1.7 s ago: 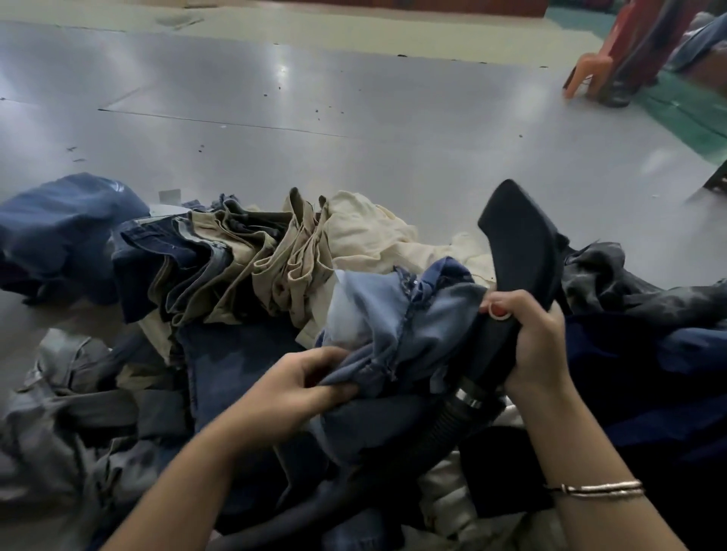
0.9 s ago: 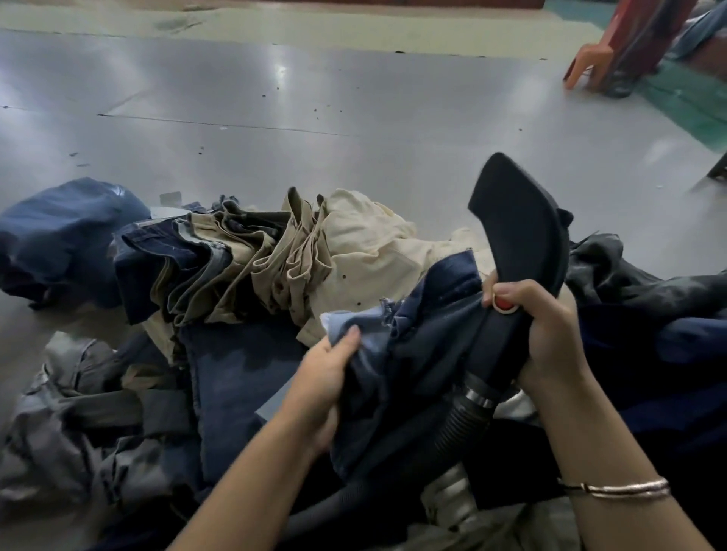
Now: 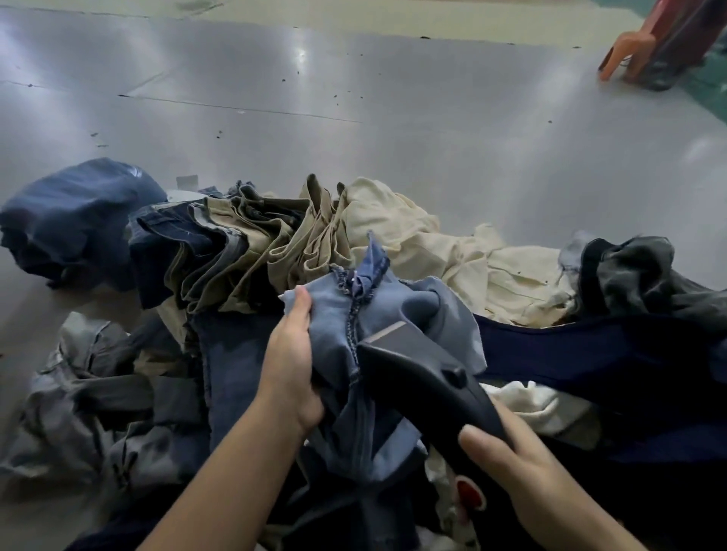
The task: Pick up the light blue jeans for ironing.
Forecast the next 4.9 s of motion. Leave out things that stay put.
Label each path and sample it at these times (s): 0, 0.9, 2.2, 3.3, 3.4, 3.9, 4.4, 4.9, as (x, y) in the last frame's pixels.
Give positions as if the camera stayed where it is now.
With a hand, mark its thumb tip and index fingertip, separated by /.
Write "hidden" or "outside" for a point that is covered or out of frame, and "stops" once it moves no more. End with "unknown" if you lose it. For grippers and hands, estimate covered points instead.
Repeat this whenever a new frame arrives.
light blue jeans: (358, 381) (382, 411) (349, 407) (348, 384) (349, 368) (380, 381) (387, 398) (400, 398)
black handheld trimmer with hose: (454, 415) (445, 413) (402, 381) (453, 369) (497, 340) (483, 342) (487, 349) (501, 331)
left hand: (305, 283)/(355, 298) (341, 304)/(394, 319) (311, 291)/(356, 301) (300, 259)/(331, 266) (295, 251)/(318, 259) (371, 303)/(394, 323) (376, 303)/(402, 314) (404, 335)/(432, 338)
right hand: (463, 449)/(432, 380) (434, 424)/(410, 386) (388, 384)/(372, 362) (451, 380)/(423, 375) (513, 351)/(467, 373) (477, 321)/(454, 364) (464, 322)/(457, 370) (498, 301)/(456, 318)

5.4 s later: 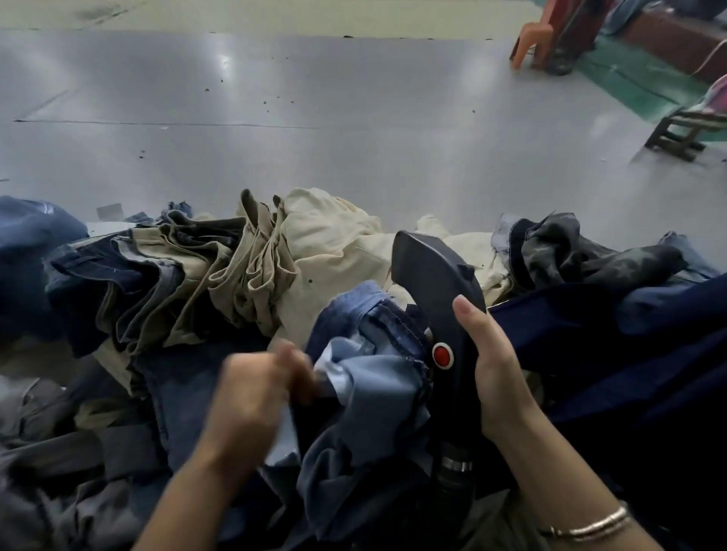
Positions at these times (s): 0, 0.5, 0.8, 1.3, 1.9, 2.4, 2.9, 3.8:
light blue jeans: (363, 409) (353, 432) (359, 410) (317, 438) (288, 433) (333, 462) (337, 470) (311, 441)
black handheld trimmer with hose: (449, 318) (440, 312) (493, 290) (483, 371) (447, 385) (394, 390) (412, 384) (418, 382)
left hand: (292, 338)/(317, 386) (330, 398)/(357, 376) (310, 354)/(354, 359) (242, 385)/(298, 381) (199, 380)/(260, 354) (288, 365)/(335, 366) (291, 373)/(331, 375) (252, 339)/(310, 359)
right hand: (448, 297)/(422, 286) (441, 292)/(417, 317) (503, 263)/(464, 300) (485, 381)/(469, 383) (447, 392)/(418, 383) (385, 408)/(368, 395) (413, 397)/(386, 390) (413, 397)/(393, 388)

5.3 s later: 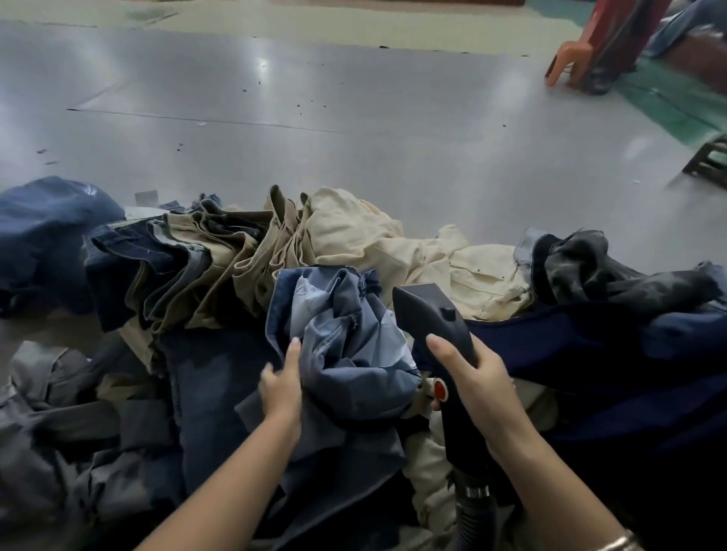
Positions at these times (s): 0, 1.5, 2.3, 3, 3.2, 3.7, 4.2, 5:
light blue jeans: (346, 375) (396, 405) (388, 366) (410, 378) (404, 394) (353, 377) (379, 411) (394, 411)
black handheld trimmer with hose: (449, 352) (485, 355) (483, 328) (533, 294) (506, 293) (489, 369) (464, 362) (461, 340)
left hand: (304, 336)/(297, 358) (381, 361)/(407, 379) (364, 309)/(390, 304) (383, 345)/(402, 343) (376, 338)/(419, 358) (313, 308)/(368, 334) (378, 381)/(389, 362) (392, 415)/(411, 409)
right hand: (425, 336)/(420, 335) (457, 399)/(457, 360) (463, 353)/(467, 309) (514, 300)/(515, 297) (491, 300)/(482, 316) (485, 424)/(463, 376) (461, 409)/(438, 379) (438, 349)/(446, 354)

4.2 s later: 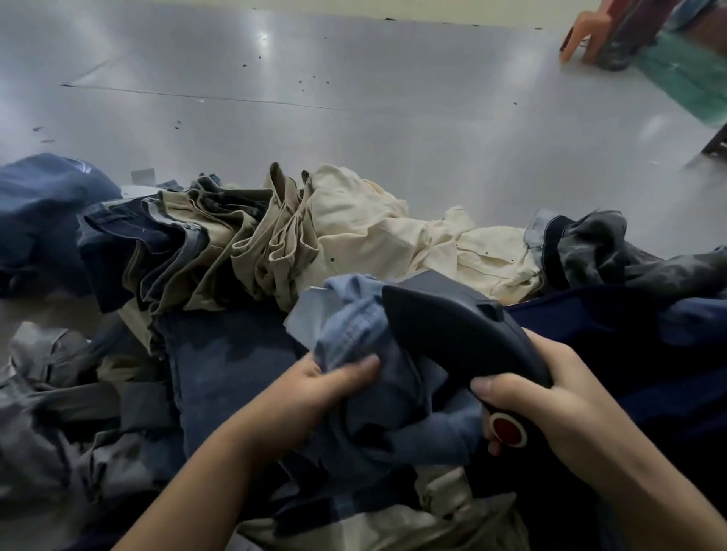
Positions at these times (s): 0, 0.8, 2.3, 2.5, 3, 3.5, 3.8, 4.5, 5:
light blue jeans: (386, 398) (402, 397) (345, 347) (350, 344) (349, 355) (352, 361) (357, 361) (374, 352) (359, 356)
black handheld trimmer with hose: (483, 347) (476, 323) (501, 317) (491, 323) (437, 356) (447, 358) (452, 351) (534, 326) (508, 329)
left hand: (386, 366)/(398, 346) (399, 402)/(419, 396) (289, 274)/(314, 265) (300, 278)/(323, 262) (358, 339)/(375, 305) (351, 343)/(363, 303) (356, 344)/(370, 303) (348, 333)/(373, 298) (319, 272)/(362, 268)
right hand: (480, 399)/(452, 365) (450, 333)/(459, 338) (473, 329)/(474, 340) (465, 343)/(469, 347) (434, 406)/(424, 387) (436, 405)/(442, 401) (431, 397)/(441, 398) (497, 377)/(480, 389) (478, 363)/(475, 379)

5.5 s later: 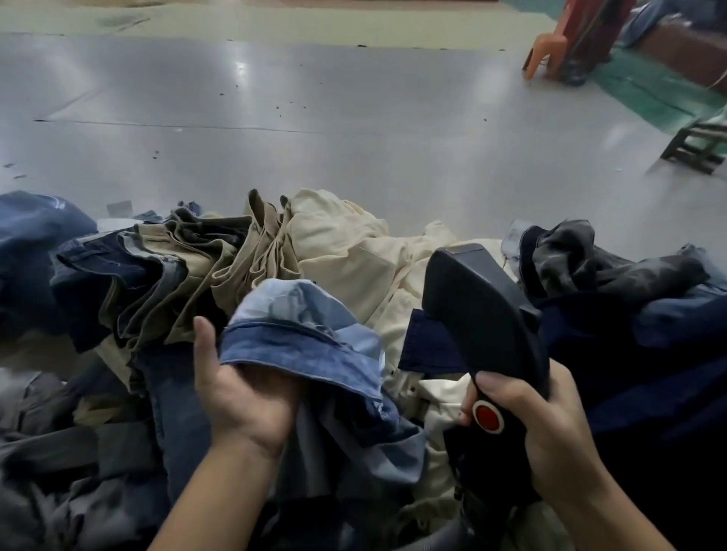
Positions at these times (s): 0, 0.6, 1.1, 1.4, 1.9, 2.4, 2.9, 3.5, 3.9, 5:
light blue jeans: (329, 386) (326, 393) (331, 393) (329, 401) (321, 397) (330, 394) (353, 430) (315, 415) (316, 403) (354, 375)
black handheld trimmer with hose: (498, 341) (470, 385) (488, 374) (432, 398) (447, 404) (467, 371) (421, 379) (444, 349) (469, 345) (466, 318)
left hand: (225, 310)/(286, 291) (279, 341)/(320, 312) (291, 326)/(335, 315) (309, 347)/(354, 319) (287, 327)/(331, 306) (301, 344)/(347, 321) (331, 340)/(374, 325) (310, 379)/(290, 396) (310, 351)/(315, 350) (360, 337)/(398, 328)
right hand: (473, 379)/(466, 399) (477, 449)/(454, 424) (498, 446)/(479, 428) (442, 455)/(435, 425) (456, 458)/(443, 424) (462, 428)/(454, 410) (421, 434)/(425, 409) (428, 385)/(437, 381) (456, 385)/(457, 395) (446, 330)/(423, 322)

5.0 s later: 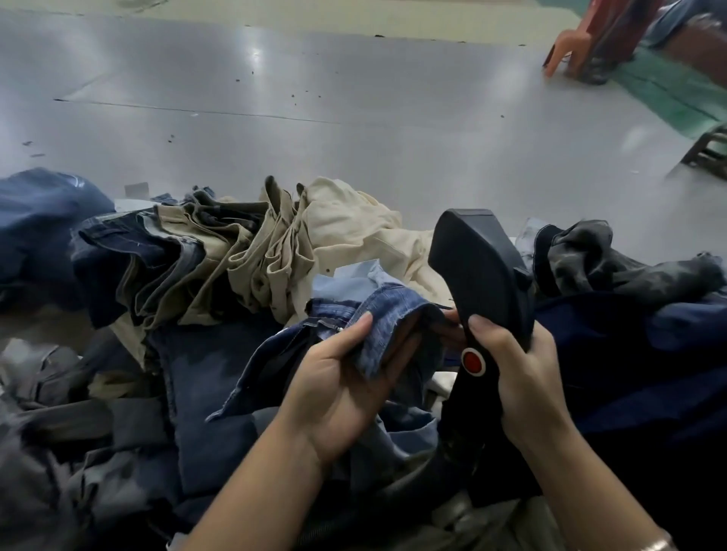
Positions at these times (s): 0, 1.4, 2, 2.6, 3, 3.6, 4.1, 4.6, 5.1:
light blue jeans: (375, 358) (362, 360) (370, 377) (372, 371) (380, 355) (374, 338) (348, 347) (357, 364) (341, 375)
black handheld trimmer with hose: (488, 307) (459, 383) (468, 373) (490, 340) (470, 324) (492, 304) (462, 322) (476, 346) (456, 392)
left hand: (383, 320)/(418, 314) (357, 308)/(414, 302) (392, 346)/(400, 326) (380, 351)/(395, 315) (370, 360)/(392, 303) (429, 344)/(434, 353) (397, 316)/(436, 325) (333, 284)/(347, 274) (366, 387)/(388, 338)
right hand: (468, 317)/(444, 309) (442, 419)/(442, 434) (450, 403)/(458, 420) (465, 342)/(465, 359) (447, 326)/(442, 334) (467, 308)/(455, 307) (440, 351)/(408, 329) (467, 383)/(444, 374) (452, 444)/(434, 414)

